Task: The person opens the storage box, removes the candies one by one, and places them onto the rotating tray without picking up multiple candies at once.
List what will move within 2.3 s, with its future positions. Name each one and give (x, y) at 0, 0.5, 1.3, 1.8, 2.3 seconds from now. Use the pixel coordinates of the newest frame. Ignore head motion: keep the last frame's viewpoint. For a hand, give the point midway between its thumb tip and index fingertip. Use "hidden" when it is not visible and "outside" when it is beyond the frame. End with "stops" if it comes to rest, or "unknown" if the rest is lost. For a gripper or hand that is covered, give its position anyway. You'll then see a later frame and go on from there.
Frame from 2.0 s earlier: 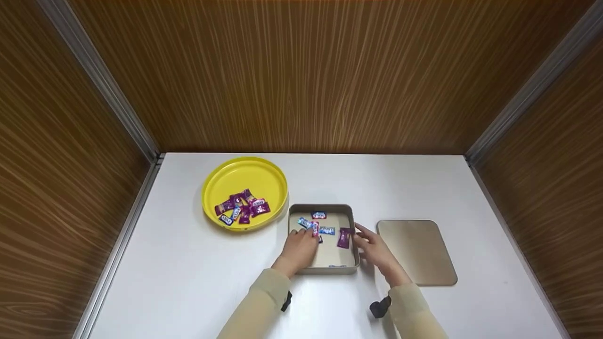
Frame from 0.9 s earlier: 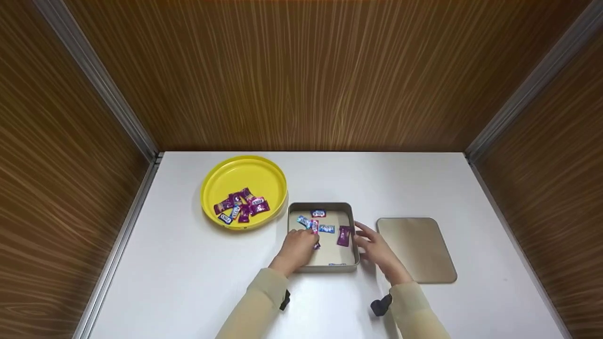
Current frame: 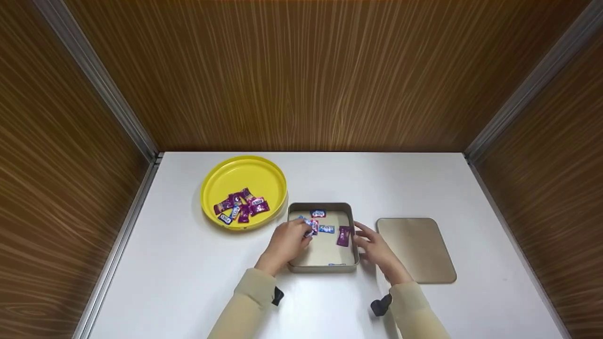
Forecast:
dark wrapped candy with white label: (308, 233) (284, 222) (256, 210) hidden hidden
left hand: (316, 233) (291, 220) (265, 210) (265, 212) (270, 210)

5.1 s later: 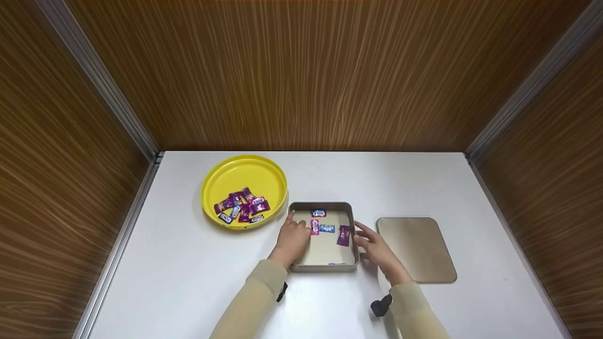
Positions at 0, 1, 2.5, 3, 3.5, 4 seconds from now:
light blue wrapped candy: hidden hidden (260, 211) (236, 210) (230, 207) hidden
left hand: (310, 232) (312, 230) (267, 210) (246, 207) (231, 199) (234, 200)

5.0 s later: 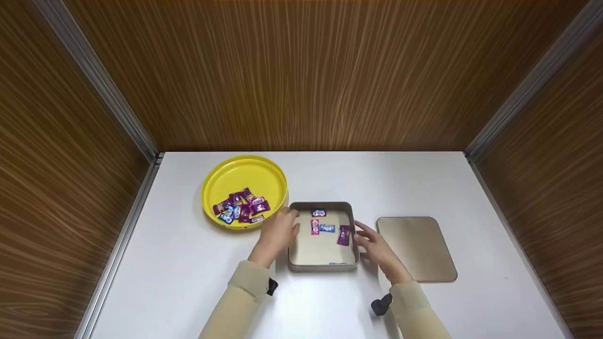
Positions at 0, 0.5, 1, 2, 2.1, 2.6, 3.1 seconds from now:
pink wrapped candy: (315, 227) (315, 227) hidden hidden hidden hidden (295, 210)
left hand: (303, 218) (323, 230) (324, 227) (319, 237) (319, 237) (318, 232) (303, 210)

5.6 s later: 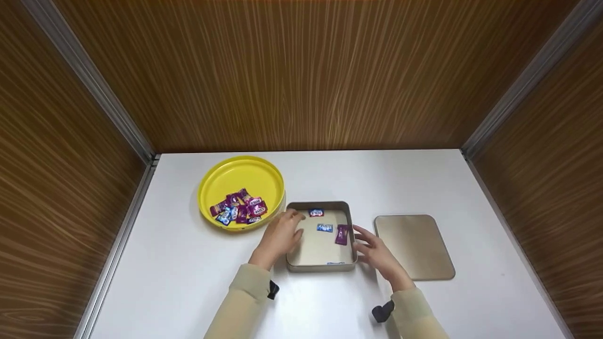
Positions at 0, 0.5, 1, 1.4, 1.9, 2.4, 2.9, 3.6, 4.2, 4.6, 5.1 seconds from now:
purple wrapped candy: (341, 234) (341, 234) (341, 234) (342, 234) (336, 239) (331, 246) (327, 249) (324, 248) (321, 242) (310, 226) (271, 207)

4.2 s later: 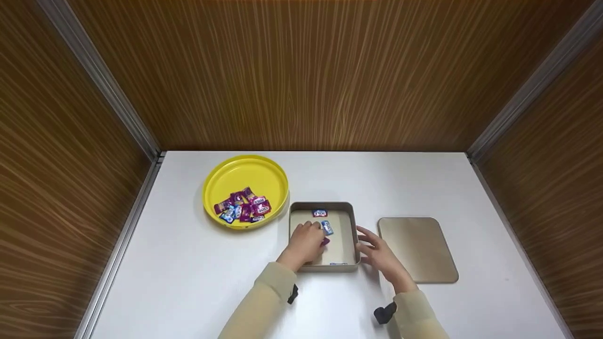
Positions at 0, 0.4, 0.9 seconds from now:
purple wrapped candy: (324, 242) (313, 226) (275, 206)
left hand: (328, 240) (318, 222) (285, 205)

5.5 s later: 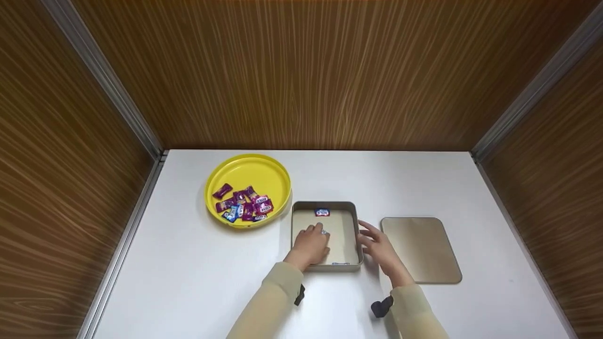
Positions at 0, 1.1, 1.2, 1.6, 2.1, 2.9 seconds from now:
light blue wrapped candy: (324, 234) (323, 244) (323, 244) (323, 238) (303, 218) (252, 203)
left hand: (332, 241) (324, 240) (325, 241) (326, 237) (308, 216) (259, 200)

